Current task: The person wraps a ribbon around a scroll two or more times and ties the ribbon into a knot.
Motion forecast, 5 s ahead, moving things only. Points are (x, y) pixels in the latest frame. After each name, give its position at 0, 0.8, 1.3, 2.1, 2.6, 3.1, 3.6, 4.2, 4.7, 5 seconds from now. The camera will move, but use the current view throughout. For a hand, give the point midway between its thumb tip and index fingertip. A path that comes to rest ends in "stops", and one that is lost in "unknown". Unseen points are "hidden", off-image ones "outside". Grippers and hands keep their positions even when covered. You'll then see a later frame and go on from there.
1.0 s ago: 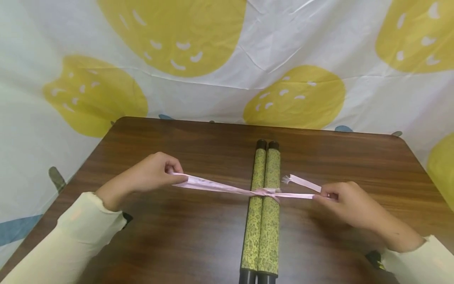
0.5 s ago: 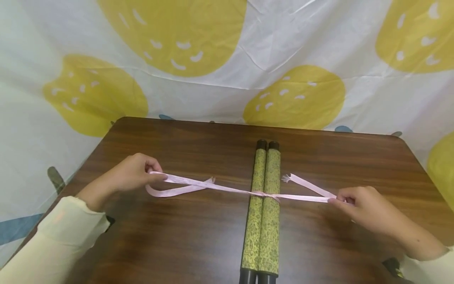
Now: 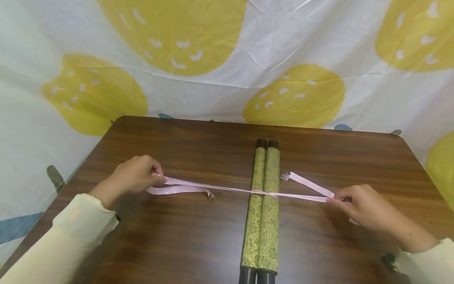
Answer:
pink satin ribbon: (260, 192) (259, 194) (260, 193) (261, 193) (269, 194) stops
left hand: (166, 180) (175, 181) (225, 191) (234, 197) (252, 187) (258, 184) stops
right hand: (320, 203) (323, 205) (311, 203) (308, 192) (299, 183) (300, 182) (292, 164) (263, 161) (260, 163) (265, 165)

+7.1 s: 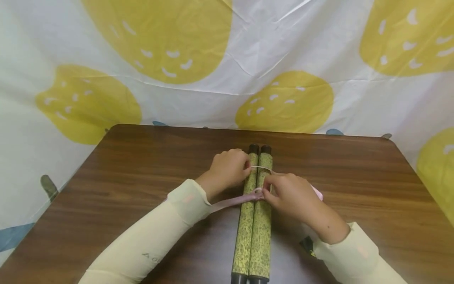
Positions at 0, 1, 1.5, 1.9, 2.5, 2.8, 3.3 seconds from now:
left hand: (243, 168) (234, 211) (262, 238) (273, 246) (257, 210) (254, 187) (254, 189)

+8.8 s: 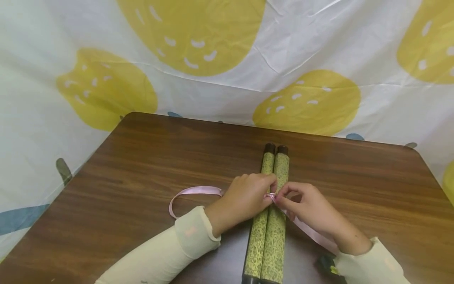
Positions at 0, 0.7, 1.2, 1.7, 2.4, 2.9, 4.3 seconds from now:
left hand: (267, 191) (270, 193) (267, 188) (264, 186) (267, 186) (264, 185) (255, 177)
right hand: (268, 196) (271, 195) (273, 194) (274, 194) (279, 190) (284, 187) (289, 189)

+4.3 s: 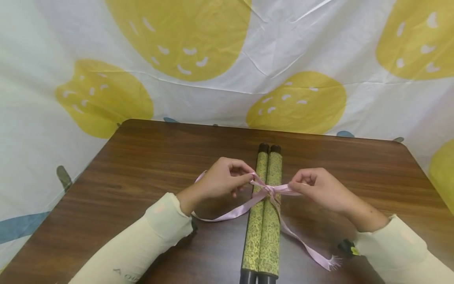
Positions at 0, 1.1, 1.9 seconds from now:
pink satin ribbon: (269, 190) (268, 197) (265, 201)
left hand: (249, 175) (237, 183) (228, 194)
right hand: (282, 185) (308, 193) (312, 205)

